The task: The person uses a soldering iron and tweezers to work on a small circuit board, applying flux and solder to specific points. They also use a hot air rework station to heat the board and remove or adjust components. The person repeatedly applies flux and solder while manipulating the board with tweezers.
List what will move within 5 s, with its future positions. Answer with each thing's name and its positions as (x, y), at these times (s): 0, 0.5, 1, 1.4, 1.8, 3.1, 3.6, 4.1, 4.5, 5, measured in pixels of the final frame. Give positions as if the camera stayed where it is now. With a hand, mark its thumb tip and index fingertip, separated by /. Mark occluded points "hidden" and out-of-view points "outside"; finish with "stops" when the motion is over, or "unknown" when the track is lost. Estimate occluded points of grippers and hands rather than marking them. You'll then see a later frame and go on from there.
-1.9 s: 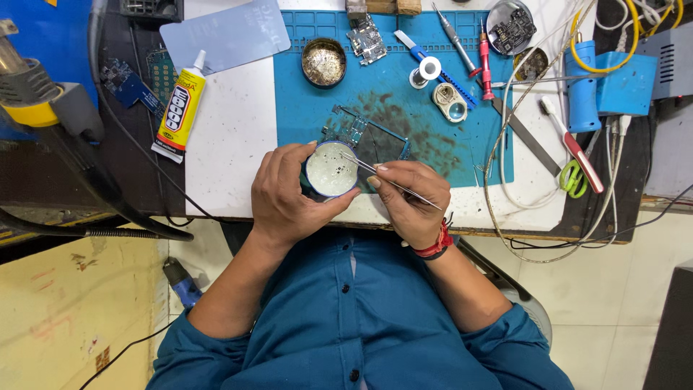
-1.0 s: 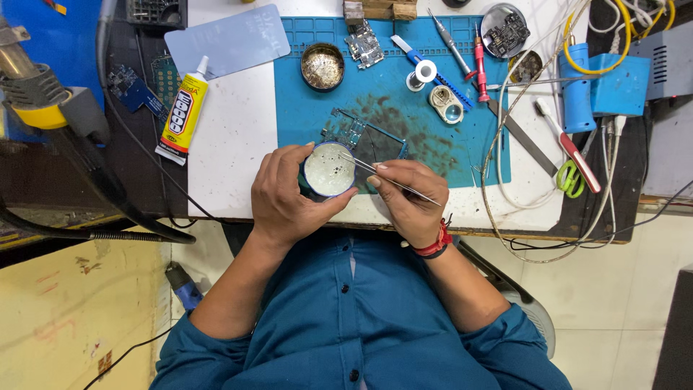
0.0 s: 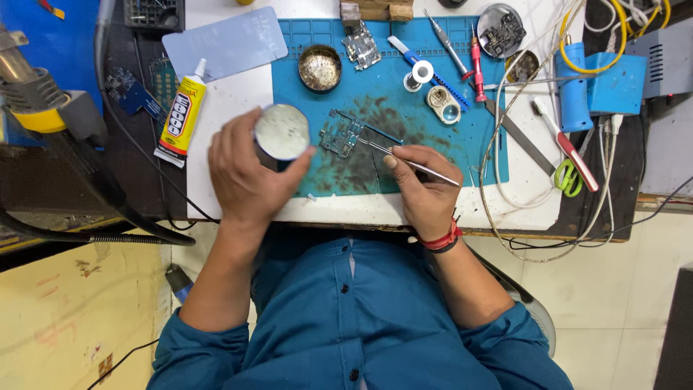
round blue tin of white flux: (281, 134) (261, 120) stops
metal tweezers: (409, 163) (398, 167) (396, 166) (396, 167) (397, 168) (343, 191) (283, 176) (284, 172) (291, 166) (295, 166)
green soldering iron: hidden hidden hidden hidden hidden outside outside (571, 125) (414, 177) (393, 177)
left hand: (310, 153)/(260, 115) (289, 137)/(234, 98) (336, 165)/(329, 158) (337, 166)/(332, 157) (337, 166)/(332, 156) (323, 172)/(331, 159) (320, 160)/(311, 154) (317, 157)/(309, 153) (329, 155)/(325, 147) (328, 155)/(325, 154)
right hand: (390, 163)/(394, 152) (377, 161)/(381, 155) (375, 162)/(379, 154) (376, 163)/(379, 155) (376, 163)/(379, 155) (442, 179)/(458, 162) outside outside (416, 179)/(420, 171) (386, 181)/(395, 176)

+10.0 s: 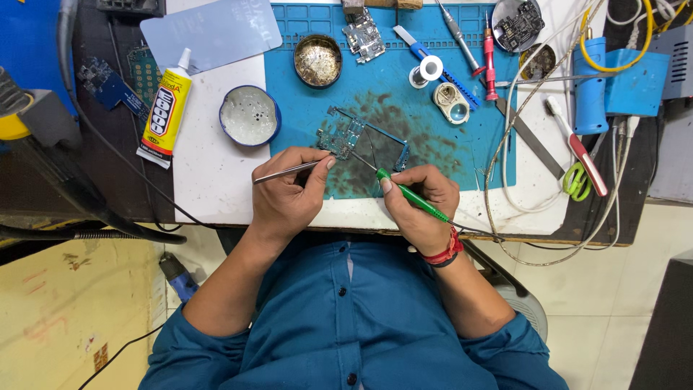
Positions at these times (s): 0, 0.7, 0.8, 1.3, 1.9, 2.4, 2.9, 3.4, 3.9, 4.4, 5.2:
metal tweezers: (296, 170) (295, 170) (295, 169) (295, 170) (295, 169) (287, 169) (288, 169) (249, 173) (279, 168) (292, 168) (293, 168)
small blue circuit board with long arm: (344, 134) (344, 134) (344, 134) (344, 134) (344, 134) (346, 133) (341, 134) (330, 134) (353, 150) stops
green soldering iron: (400, 188) (399, 189) (399, 188) (398, 188) (398, 187) (414, 160) (394, 192) (353, 134) (383, 178) (397, 185) (395, 188)
left hand: (331, 159)/(325, 159) (330, 159)/(325, 157) (330, 159)/(325, 157) (330, 159)/(325, 157) (330, 159)/(324, 158) (326, 159)/(321, 160) (321, 158)/(317, 165) (287, 154)/(281, 156) (316, 156)/(311, 152) (325, 158)/(319, 151) (326, 156)/(321, 152)
right hand: (387, 182)/(395, 181) (387, 182)/(395, 181) (386, 181)/(395, 181) (385, 181)/(393, 180) (386, 182)/(394, 180) (387, 174)/(408, 141) (366, 204)/(381, 177) (351, 157)/(343, 118) (358, 181)/(378, 142) (387, 183)/(393, 174) (382, 184)/(390, 178)

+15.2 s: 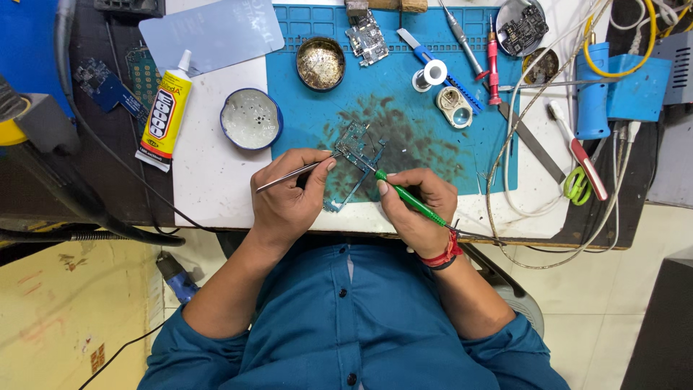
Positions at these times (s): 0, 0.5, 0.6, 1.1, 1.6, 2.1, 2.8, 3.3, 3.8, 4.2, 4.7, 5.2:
metal tweezers: (298, 172) (298, 173) (298, 173) (290, 170) (270, 173) (279, 174) (308, 173) stops
small blue circuit board with long arm: (358, 148) (358, 148) (358, 148) (358, 148) (371, 151) (378, 162) (358, 163) stops
green soldering iron: (398, 190) (397, 189) (396, 190) (411, 176) (393, 171) (412, 157) (412, 190) (404, 192) stops
left hand: (332, 161)/(325, 156) (332, 161)/(325, 156) (332, 159)/(325, 156) (326, 158)/(321, 153) (309, 161)/(302, 152) (319, 163)/(311, 157) (340, 165)/(335, 157) stops
right hand: (384, 184)/(390, 179) (383, 185)/(390, 180) (383, 185)/(390, 180) (394, 177)/(395, 157) (378, 177)/(378, 161) (377, 185)/(404, 142) (399, 188)/(405, 163) (392, 189)/(399, 181) stops

